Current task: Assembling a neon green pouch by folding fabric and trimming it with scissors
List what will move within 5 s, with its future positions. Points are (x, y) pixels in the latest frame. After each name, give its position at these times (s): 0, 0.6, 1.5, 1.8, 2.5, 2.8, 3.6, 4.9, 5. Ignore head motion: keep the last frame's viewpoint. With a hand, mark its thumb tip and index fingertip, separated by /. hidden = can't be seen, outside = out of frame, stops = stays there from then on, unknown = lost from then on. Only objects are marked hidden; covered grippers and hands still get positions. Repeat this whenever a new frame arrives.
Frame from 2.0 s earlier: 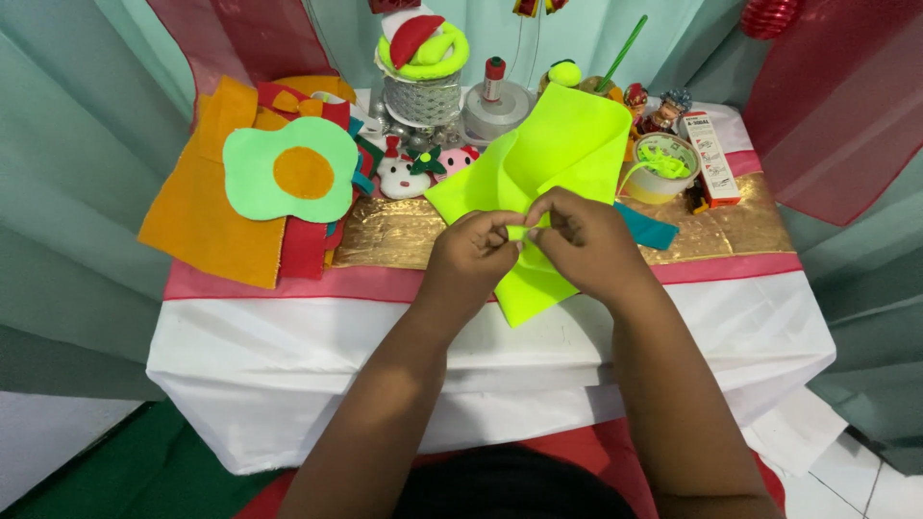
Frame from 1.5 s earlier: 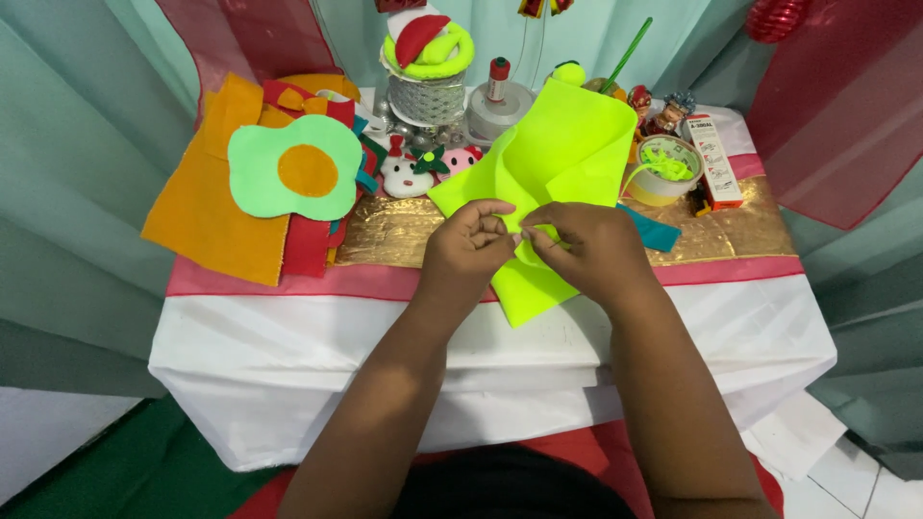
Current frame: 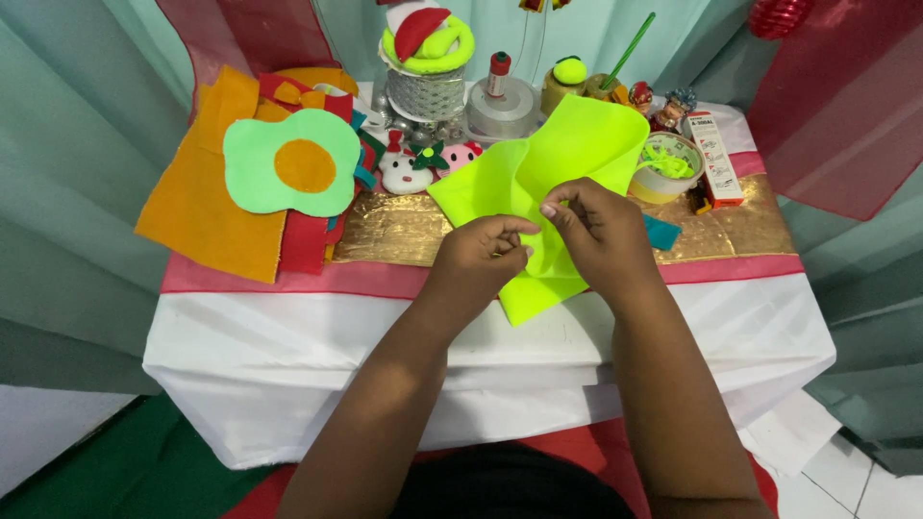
neon green felt pouch: (548, 190) (547, 186) (555, 187) (553, 204) (551, 202) (552, 202) (549, 204) (538, 215) (537, 215)
small teal felt square: hidden hidden (561, 203) (571, 207) (536, 219) (539, 218) (532, 222) hidden hidden
left hand: (522, 253)/(535, 231) (516, 242)/(524, 229) (533, 229)/(536, 179) (543, 226)/(548, 195) (537, 219)/(536, 227) (530, 223)/(535, 211) (522, 221)/(525, 208) (486, 262)/(498, 227) (486, 262)/(498, 226)
right hand: (550, 199)/(545, 201) (544, 214)/(540, 215) (586, 206)/(570, 204) (582, 212)/(570, 215) (556, 221)/(546, 210) (558, 220)/(551, 210) (555, 226)/(542, 214) (545, 256)/(528, 229) (550, 255)/(530, 229)

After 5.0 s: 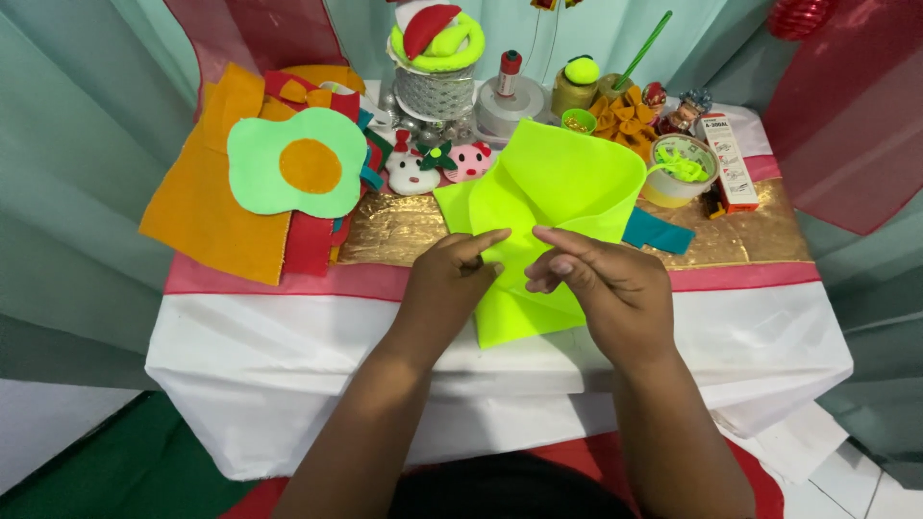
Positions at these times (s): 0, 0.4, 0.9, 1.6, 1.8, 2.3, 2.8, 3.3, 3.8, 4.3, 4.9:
right hand: (559, 261)/(539, 234) (572, 248)/(547, 229) (534, 258)/(522, 260) (513, 310)/(501, 304) (519, 302)/(506, 291) (529, 265)/(526, 260) (529, 267)/(523, 262) (528, 270)/(521, 263) (533, 279)/(517, 259) (535, 275)/(526, 268) (545, 263)/(532, 261)

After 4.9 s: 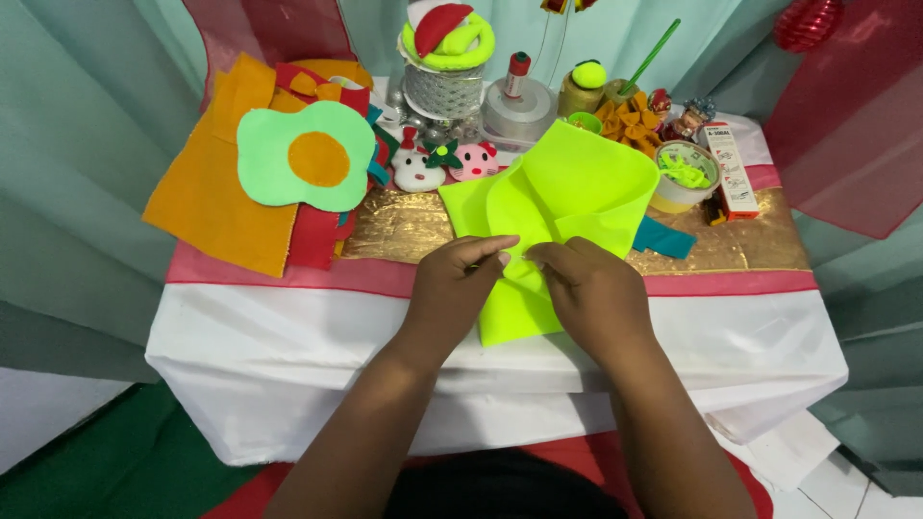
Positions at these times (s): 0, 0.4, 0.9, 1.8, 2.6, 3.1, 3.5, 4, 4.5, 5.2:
left hand: (501, 256)/(517, 235) (500, 259)/(515, 239) (502, 262)/(512, 256) (518, 271)/(526, 258) (512, 267)/(521, 251) (515, 267)/(526, 247) (526, 274)/(535, 256) (520, 269)/(527, 249) (518, 267)/(527, 248) (516, 277)/(509, 219)
right hand: (549, 263)/(536, 261) (551, 261)/(532, 253) (542, 260)/(526, 255) (545, 272)/(536, 270) (552, 269)/(535, 264) (546, 265)/(532, 260) (544, 267)/(537, 268) (568, 260)/(567, 244) (554, 267)/(546, 272) (538, 262)/(518, 255)

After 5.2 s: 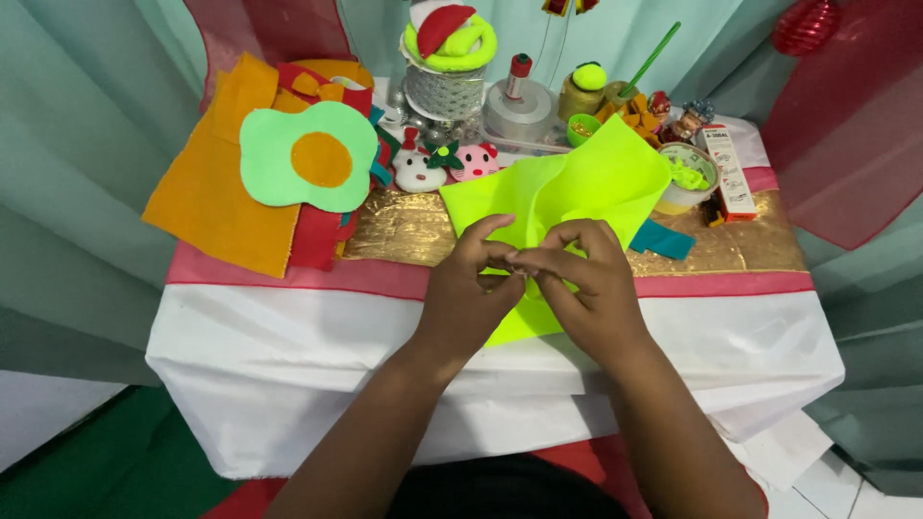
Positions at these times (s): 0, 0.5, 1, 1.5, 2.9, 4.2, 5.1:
left hand: (518, 278)/(511, 220) (517, 276)/(507, 216) (518, 277)/(509, 219) (515, 271)/(502, 220) (522, 280)/(511, 229) (542, 282)/(543, 251) (532, 277)/(532, 243)
right hand: (539, 263)/(519, 256) (533, 268)/(527, 264) (531, 266)/(531, 273) (523, 271)/(520, 264) (538, 269)/(528, 275) (620, 283)/(637, 240) (613, 279)/(641, 251)

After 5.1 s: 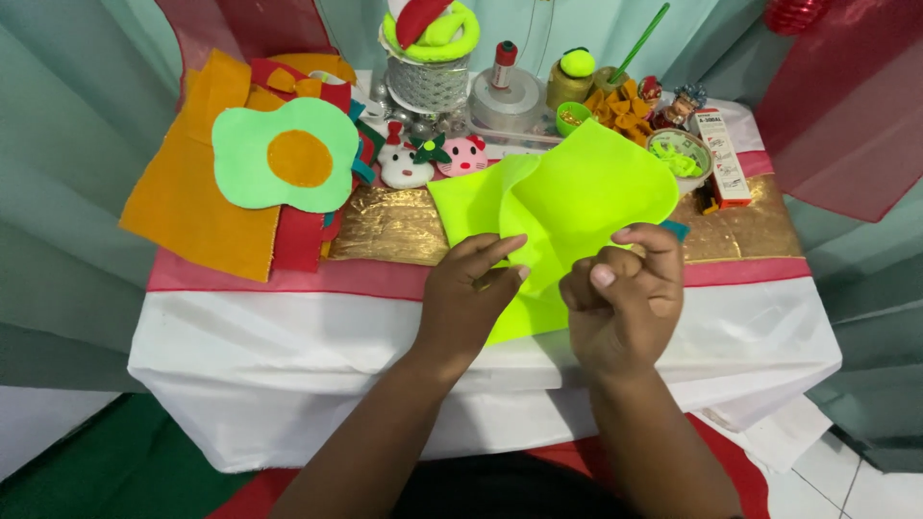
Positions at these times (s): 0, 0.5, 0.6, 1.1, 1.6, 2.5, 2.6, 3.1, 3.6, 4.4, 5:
sewing needle: hidden hidden hidden hidden hidden hidden hidden (549, 341) (530, 259) (523, 259) (516, 261)
left hand: (518, 270)/(518, 236) (503, 260)/(512, 236) (505, 257)/(515, 237) (498, 256)/(504, 242) (504, 266)/(521, 241) (519, 280)/(530, 250) (519, 279)/(530, 252) (495, 263)/(506, 236) (499, 261)/(513, 242) stops
right hand: (598, 271)/(627, 242) (584, 275)/(566, 255) (578, 277)/(556, 256) (562, 276)/(548, 244) (596, 271)/(588, 267) (517, 309)/(528, 296) (513, 304)/(526, 300) (553, 324)/(544, 324) (539, 259)/(534, 253) (540, 256)/(531, 253) (528, 258)/(517, 258)

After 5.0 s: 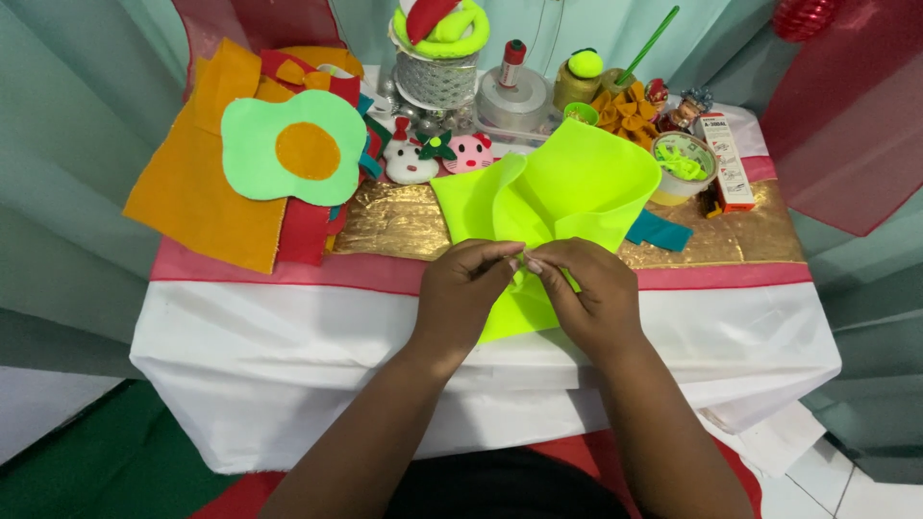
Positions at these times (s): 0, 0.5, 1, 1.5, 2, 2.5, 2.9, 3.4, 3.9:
sewing needle: (525, 259) (535, 255) (535, 264) (536, 261) (536, 263) (550, 258) stops
right hand: (536, 258)/(525, 257) (549, 249)/(546, 241) (558, 249)/(549, 256) (560, 249)/(548, 259) (549, 259)/(543, 262) (563, 247)/(555, 254) (563, 245)/(551, 259) (575, 253)/(561, 263) (568, 251)/(557, 261)

